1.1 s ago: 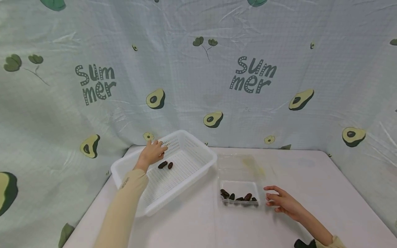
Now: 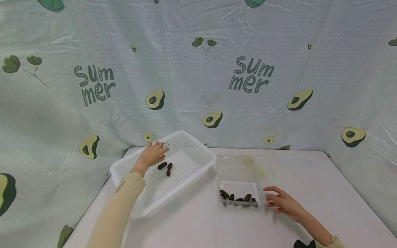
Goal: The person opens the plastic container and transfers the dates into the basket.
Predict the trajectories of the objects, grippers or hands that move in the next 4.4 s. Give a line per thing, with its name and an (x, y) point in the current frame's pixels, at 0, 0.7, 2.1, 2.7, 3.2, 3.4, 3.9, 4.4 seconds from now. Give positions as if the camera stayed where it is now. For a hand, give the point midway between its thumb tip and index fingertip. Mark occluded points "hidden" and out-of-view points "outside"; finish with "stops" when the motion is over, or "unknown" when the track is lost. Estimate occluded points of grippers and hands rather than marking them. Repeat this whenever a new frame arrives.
blackish date: (231, 197) (231, 197) (231, 197) (233, 196) (234, 194) (234, 192) (231, 184) (225, 177)
left hand: (163, 153) (183, 158) (231, 195) (233, 196) (234, 195) (235, 194) (232, 186) (224, 178)

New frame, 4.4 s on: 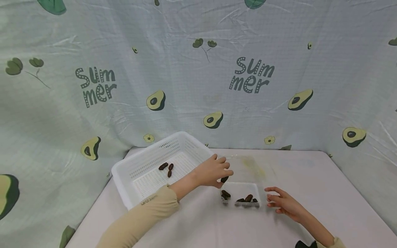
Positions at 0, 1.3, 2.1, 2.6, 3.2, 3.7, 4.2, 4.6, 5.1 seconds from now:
blackish date: (225, 178) (161, 156) (160, 160) (156, 173) stops
left hand: (224, 179) (160, 157) (159, 160) (158, 160) (168, 159) (189, 158) (218, 175) (236, 187) (247, 193)

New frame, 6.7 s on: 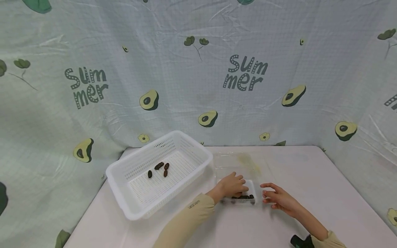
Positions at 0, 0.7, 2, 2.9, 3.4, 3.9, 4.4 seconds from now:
reddish-brown date: (239, 188) (234, 180) (170, 154) (152, 159) (157, 176) stops
left hand: (241, 191) (234, 183) (169, 155) (151, 158) (152, 157) (157, 156) (173, 159)

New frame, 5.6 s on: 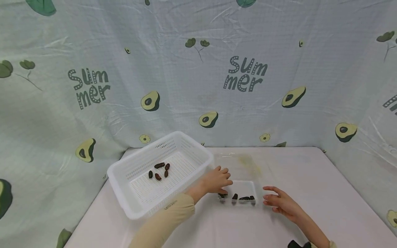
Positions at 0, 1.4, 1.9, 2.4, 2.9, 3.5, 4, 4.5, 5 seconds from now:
dark brown date: (223, 192) (227, 191) (229, 177) (211, 163) (182, 155) hidden hidden (158, 172) (158, 172)
left hand: (226, 190) (228, 188) (227, 179) (209, 169) (180, 161) (155, 155) stops

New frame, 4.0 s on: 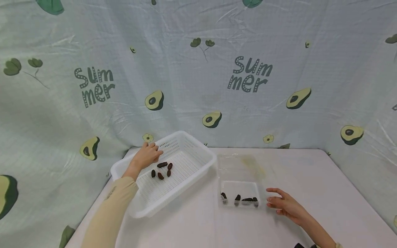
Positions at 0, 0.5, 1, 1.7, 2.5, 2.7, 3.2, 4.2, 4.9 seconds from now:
left hand: (155, 155) (157, 155) (158, 155) (176, 157) (230, 176) (241, 184) (254, 197) (256, 203) (252, 199)

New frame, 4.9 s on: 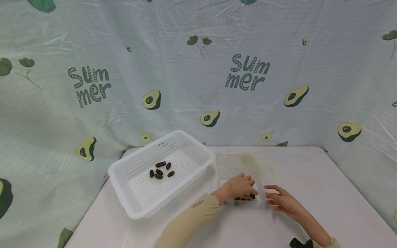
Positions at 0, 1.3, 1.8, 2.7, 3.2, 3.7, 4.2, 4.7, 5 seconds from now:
blackish date: (252, 196) (223, 169) (193, 160) (155, 157) (157, 160) (167, 171) stops
left hand: (251, 197) (223, 175) (193, 167) (155, 156) (157, 156) (156, 157) (157, 156) (169, 161) (182, 166)

